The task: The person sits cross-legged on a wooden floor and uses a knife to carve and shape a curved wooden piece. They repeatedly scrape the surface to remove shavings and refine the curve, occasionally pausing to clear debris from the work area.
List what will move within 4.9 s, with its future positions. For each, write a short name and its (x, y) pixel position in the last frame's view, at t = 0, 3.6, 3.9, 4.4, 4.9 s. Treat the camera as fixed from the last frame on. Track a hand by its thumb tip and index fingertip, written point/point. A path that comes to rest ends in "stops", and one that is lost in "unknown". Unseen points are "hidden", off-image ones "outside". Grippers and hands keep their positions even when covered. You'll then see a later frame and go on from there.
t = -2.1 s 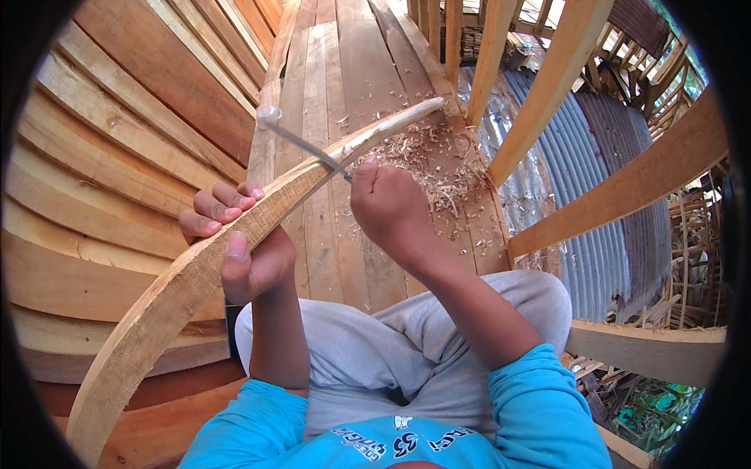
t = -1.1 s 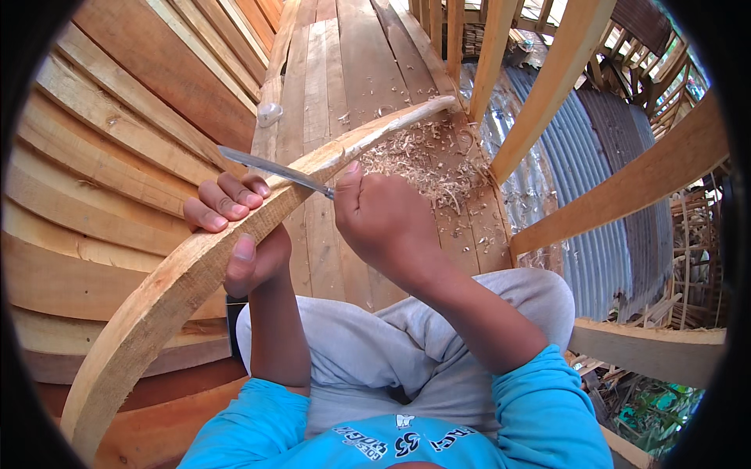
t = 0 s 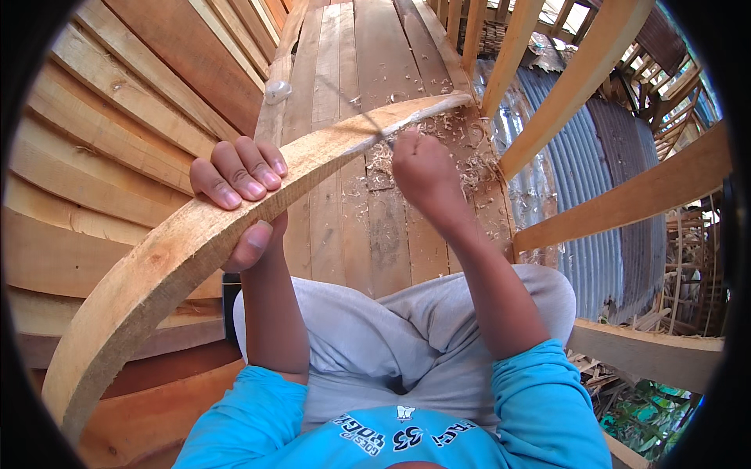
curved wooden piece: (244, 205) (242, 197) (251, 195) (235, 180) (224, 182)
knife with dark handle: (375, 127) (391, 100) (378, 91) (362, 120) (469, 207)
left hand: (264, 233)/(230, 205) (120, 255)/(147, 205) (95, 328)/(105, 263) (113, 275)/(132, 224) (101, 269)/(121, 225)
right hand: (414, 132)/(410, 165) (403, 126)/(413, 135) (393, 121)/(404, 149) (398, 140)/(404, 142) (473, 217)/(479, 207)

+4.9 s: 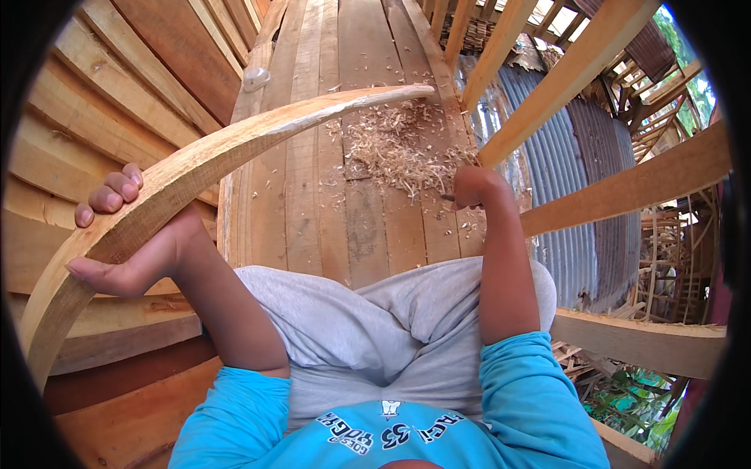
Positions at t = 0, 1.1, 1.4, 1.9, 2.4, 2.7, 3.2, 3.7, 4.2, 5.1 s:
curved wooden piece: (205, 164) (244, 136) (227, 141) (295, 109) (278, 111) (261, 119) (266, 122) (235, 137) (229, 139) (263, 122)
knife with dark handle: (451, 198) (374, 213) stops
pile of wood shavings: (399, 150) (399, 134) (404, 137) (405, 141) (389, 148) stops
left hand: (74, 262)/(94, 212) (70, 256)/(85, 211) (66, 256)/(79, 214) (69, 232)/(79, 203) (71, 217)/(84, 197) (71, 228)/(81, 205) (73, 229)/(84, 201) (71, 237)/(84, 205) (70, 238)/(84, 204) (69, 236)/(78, 209)
right hand: (454, 208)/(461, 198) (365, 157)/(377, 137) (345, 156)/(360, 126) (358, 160)/(360, 153) (408, 149)/(404, 149) (459, 169)/(460, 166) (454, 182)/(459, 173) (457, 195)/(461, 188) (446, 185)/(454, 202) (425, 147)/(418, 177)

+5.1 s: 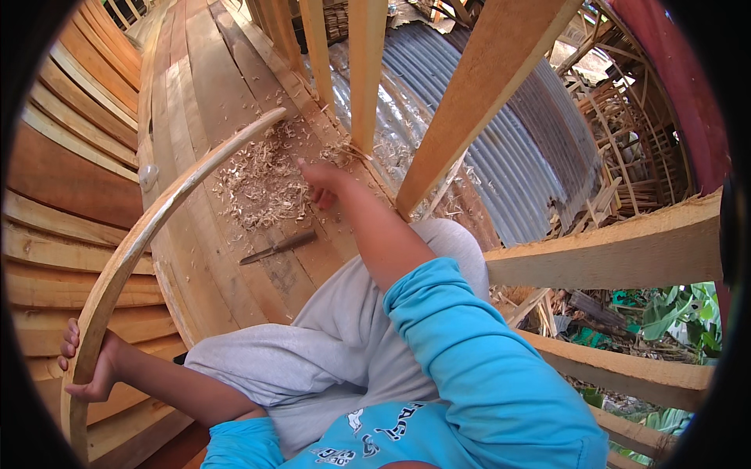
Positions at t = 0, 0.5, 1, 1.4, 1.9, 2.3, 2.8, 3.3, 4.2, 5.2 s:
curved wooden piece: (147, 229) (148, 222) (143, 234) (148, 225) (131, 249) (130, 255) (129, 259) (133, 249) (119, 270) (108, 301)
knife with dark handle: (279, 247) (279, 247) (279, 247) (279, 247) (279, 247) (279, 247) (279, 247) (279, 247) (274, 222) (156, 219)
pile of wood shavings: (268, 182) (273, 174) (269, 172) (272, 176) (263, 174) (257, 172) (256, 159) (262, 155) (245, 167) (245, 167)
left hand: (69, 378)/(66, 358) (69, 379)/(66, 357) (70, 382)/(67, 360) (69, 381)/(66, 358) (71, 388)/(68, 361) (72, 390)/(69, 361) (73, 390)/(69, 359) (72, 391)/(68, 361) (73, 387)/(67, 356) (82, 414)/(67, 370)
right hand: (301, 161)/(312, 191) (285, 162)/(303, 157) (254, 252)/(241, 233) (256, 259)/(240, 238) (242, 248)/(229, 217) (270, 183)/(271, 155) (310, 175)/(307, 151) (274, 201)/(262, 180) (311, 202)/(305, 197) (214, 213)/(222, 206)

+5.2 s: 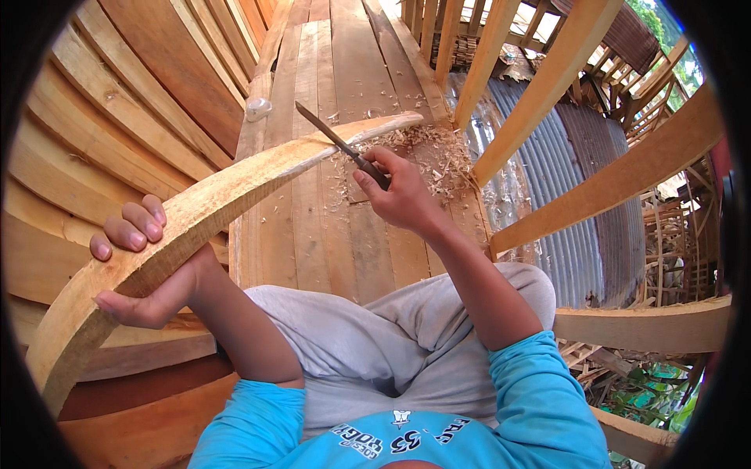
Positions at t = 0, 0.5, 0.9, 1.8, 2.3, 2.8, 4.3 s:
curved wooden piece: (217, 199) (209, 189) (224, 183) (227, 191) (240, 208) (233, 210) (243, 203)
knife with dark handle: (347, 150) (354, 124) (362, 123) (327, 138) (366, 123) (322, 143) (335, 135)
left hand: (96, 306)/(105, 245) (210, 241)/(89, 180) (180, 260)/(170, 140) (213, 198)/(190, 177) (230, 216)/(214, 199) (220, 217)/(199, 199) (232, 188)/(216, 192)
right hand: (360, 175)/(366, 172) (350, 151)/(353, 161) (350, 150)/(351, 153) (347, 169)/(357, 178) (360, 155)/(370, 178) (340, 172)/(352, 194) (336, 168)/(355, 186)

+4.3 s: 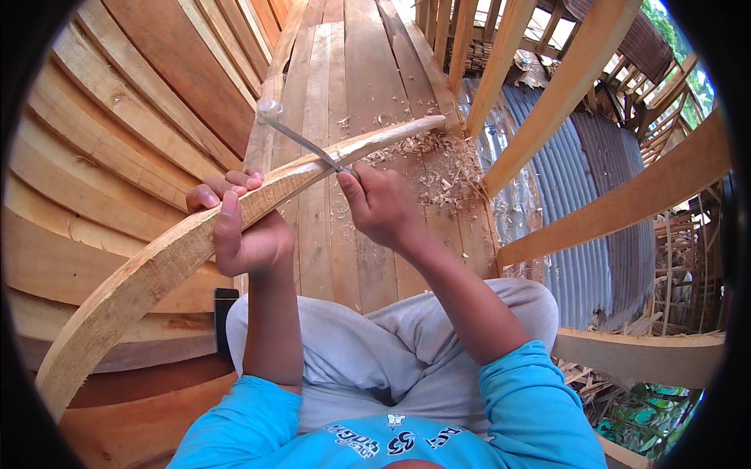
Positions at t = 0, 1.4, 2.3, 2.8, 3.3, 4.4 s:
curved wooden piece: (241, 213) (264, 200) (286, 242) (280, 244) stops
knife with dark handle: (322, 155) (345, 141) (354, 168) (346, 168) (316, 190) (332, 175)
left hand: (229, 199)/(214, 202) (254, 173)/(297, 152) (318, 180)/(342, 183) (308, 188)/(330, 183) (301, 190)/(325, 190) (303, 188)/(326, 191)
right hand: (338, 178)/(358, 197) (385, 151)/(380, 144) (374, 180)/(392, 190) (371, 180)/(387, 195) (346, 195)/(366, 210) (352, 188)/(373, 206)

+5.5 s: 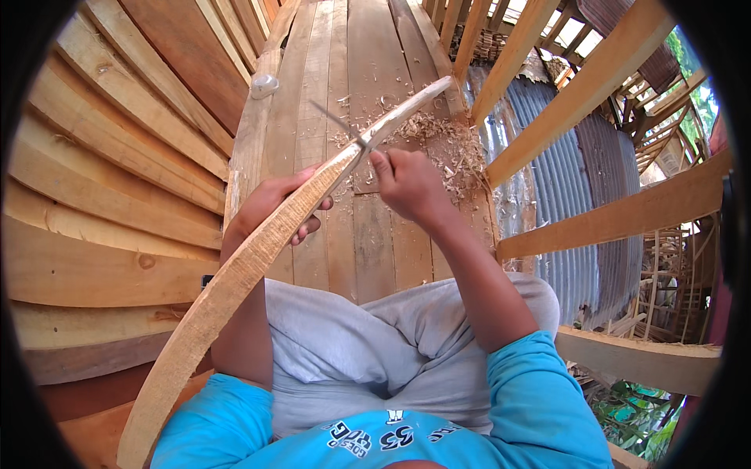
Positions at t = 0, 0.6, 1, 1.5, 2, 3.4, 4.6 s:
curved wooden piece: (273, 234) (274, 236) (270, 227) (269, 234) (256, 218) (220, 174) (233, 174)
knife with dark handle: (357, 137) (336, 161) (381, 128) (399, 119) (390, 100) (373, 101) (338, 119)
left hand: (307, 169)/(331, 166) (308, 171)/(332, 173) (305, 171)/(331, 168) (295, 173)/(326, 169) (271, 146)/(324, 160) (121, 194)/(85, 145) (202, 177)/(176, 175)
right hand: (371, 158)/(386, 177) (369, 163)/(388, 181) (386, 147)/(399, 168) (410, 143)/(426, 147) (384, 136)/(412, 95) (407, 125)/(408, 112) (382, 138)/(391, 166)

